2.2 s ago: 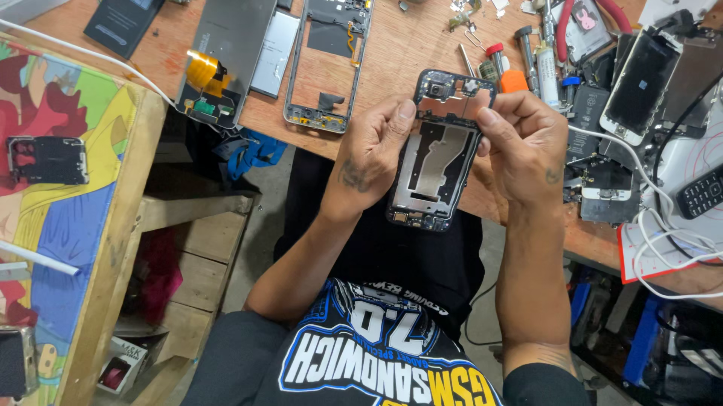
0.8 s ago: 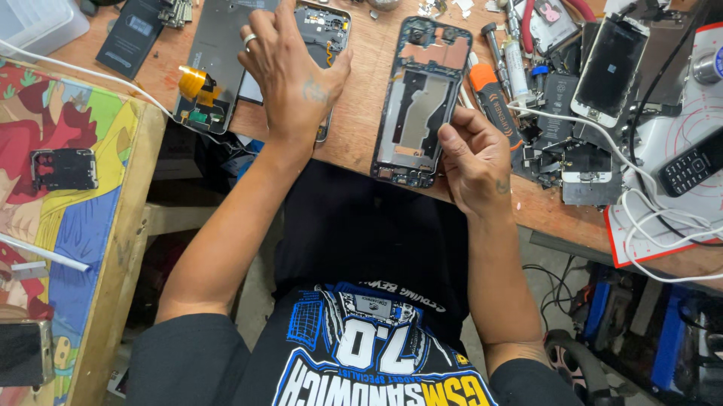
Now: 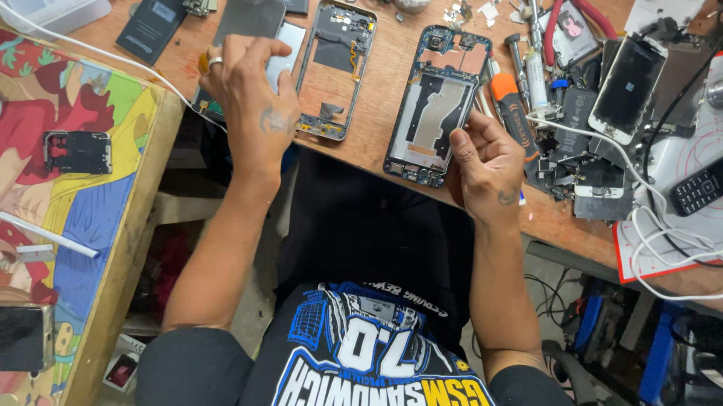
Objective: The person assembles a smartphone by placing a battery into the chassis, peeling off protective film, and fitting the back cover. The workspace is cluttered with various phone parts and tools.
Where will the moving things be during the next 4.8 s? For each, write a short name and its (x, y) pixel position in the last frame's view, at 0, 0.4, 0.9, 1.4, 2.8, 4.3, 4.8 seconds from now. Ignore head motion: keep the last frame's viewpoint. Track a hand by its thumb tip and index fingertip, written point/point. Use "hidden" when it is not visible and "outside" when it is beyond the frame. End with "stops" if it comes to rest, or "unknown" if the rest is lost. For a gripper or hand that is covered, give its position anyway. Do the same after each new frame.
open phone chassis with circuit board: (436, 106) (441, 104) (442, 104) (432, 113) (421, 90) stops
silver phone battery: (286, 56) (284, 52) (276, 30) (278, 29) (351, 110) (400, 121) (413, 136)
left hand: (290, 73)/(285, 53) (298, 78)/(267, 48) (266, 57)/(261, 56) (244, 13)/(243, 30) (331, 127)/(328, 119) (392, 127)/(390, 135) (411, 148)/(405, 149)
right hand: (454, 130)/(457, 106) (458, 131)/(461, 105) (458, 129)/(462, 105) (445, 132)/(452, 103) (417, 146)/(441, 112) (427, 149)/(423, 123) (443, 144)/(432, 144)

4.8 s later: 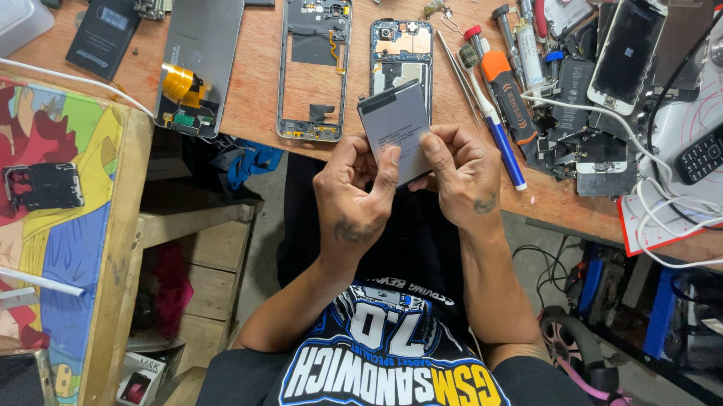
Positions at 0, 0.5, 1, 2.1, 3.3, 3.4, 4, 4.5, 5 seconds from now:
open phone chassis with circuit board: (402, 79) (402, 79) (402, 79) (402, 79) (405, 93) (406, 93) (412, 94) (402, 118) (397, 119)
silver phone battery: (398, 134) (391, 132) (403, 143) (306, 103) (251, 65) (253, 66) (249, 72) stops
left hand: (396, 150)/(390, 150) (390, 146)/(383, 148) (405, 159)/(399, 161) (297, 111)/(310, 113) (257, 103)/(216, 67) (255, 102)/(219, 70) (298, 139)/(277, 108) (361, 96)/(419, 82) (349, 98)/(417, 86)
right hand: (430, 138)/(419, 138) (426, 151)/(418, 136) (442, 132)/(431, 146) (447, 123)/(434, 130) (436, 109)/(445, 117) (439, 107)/(449, 117) (448, 110)/(453, 112) (442, 139)/(448, 145) (471, 104)/(484, 92)

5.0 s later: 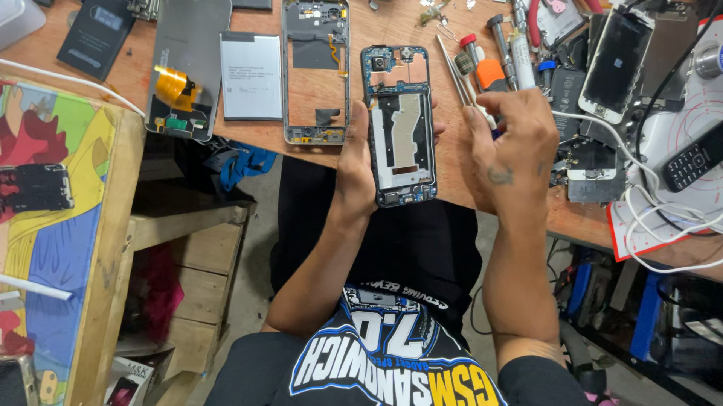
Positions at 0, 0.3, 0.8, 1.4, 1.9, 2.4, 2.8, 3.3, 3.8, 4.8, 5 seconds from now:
open phone chassis with circuit board: (400, 125) (400, 125) (409, 114) (408, 115) (407, 116) stops
metal tweezers: (458, 79) (453, 79) (471, 89) (431, 180) (415, 181) (409, 186) (406, 182) (407, 185) (405, 187) (408, 187) (411, 189)
right hand: (470, 111)/(482, 100) (462, 99)/(477, 104) (505, 118)/(494, 104) (439, 186)/(431, 167) (432, 190)/(423, 182) (429, 192)/(412, 185) (431, 189)/(420, 174) (440, 193)/(413, 179) (441, 195)/(409, 180) (421, 188)/(419, 179) (421, 188)/(426, 181)

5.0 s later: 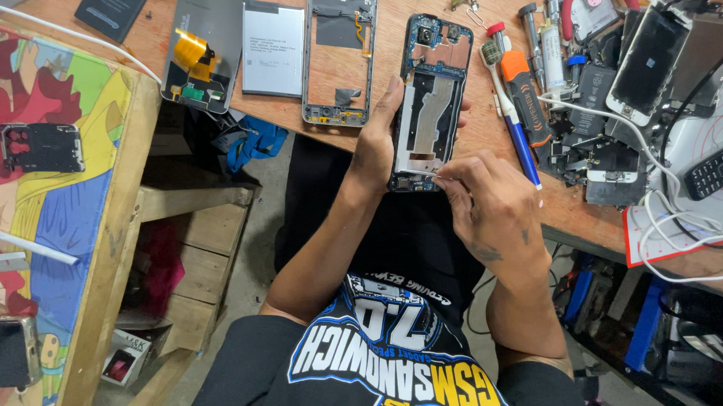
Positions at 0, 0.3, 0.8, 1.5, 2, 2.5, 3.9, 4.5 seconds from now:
right hand: (442, 179)/(448, 172) (437, 178)/(440, 162) (435, 172)/(435, 162) (449, 176)/(440, 159) (442, 172)/(440, 161) (444, 180)/(445, 176) (443, 177)/(451, 168) (448, 178)/(434, 157)

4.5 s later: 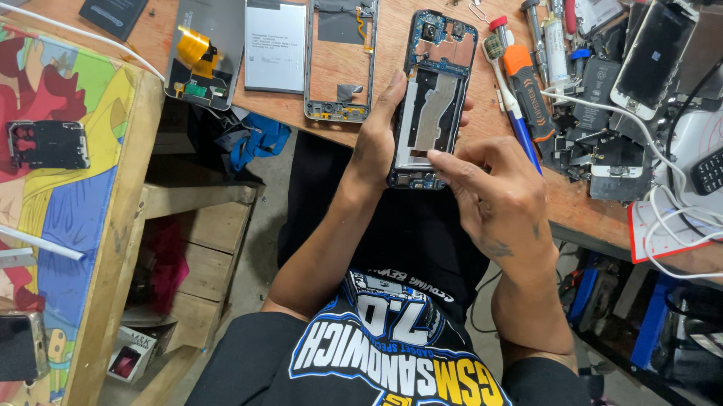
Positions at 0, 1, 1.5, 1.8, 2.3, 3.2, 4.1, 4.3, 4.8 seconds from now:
right hand: (449, 174)/(434, 153) (451, 175)/(434, 156) (445, 174)/(442, 169) (448, 177)/(444, 168) (438, 187)/(453, 181) (439, 180)/(452, 177) (444, 176)/(451, 167) stops

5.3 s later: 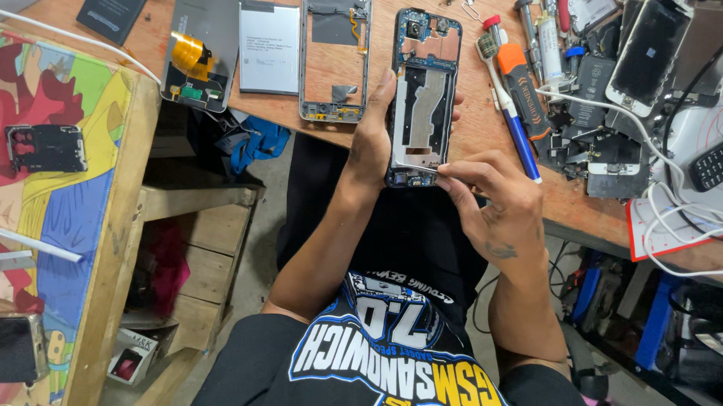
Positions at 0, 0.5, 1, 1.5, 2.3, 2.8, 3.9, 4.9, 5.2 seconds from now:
right hand: (445, 180)/(447, 166) (439, 176)/(447, 169) (426, 194)/(433, 165) (430, 183)/(441, 167) (432, 178)/(438, 167) (432, 175)/(443, 166) (431, 167)/(435, 158) (421, 171)/(412, 153) (422, 173)/(415, 159)

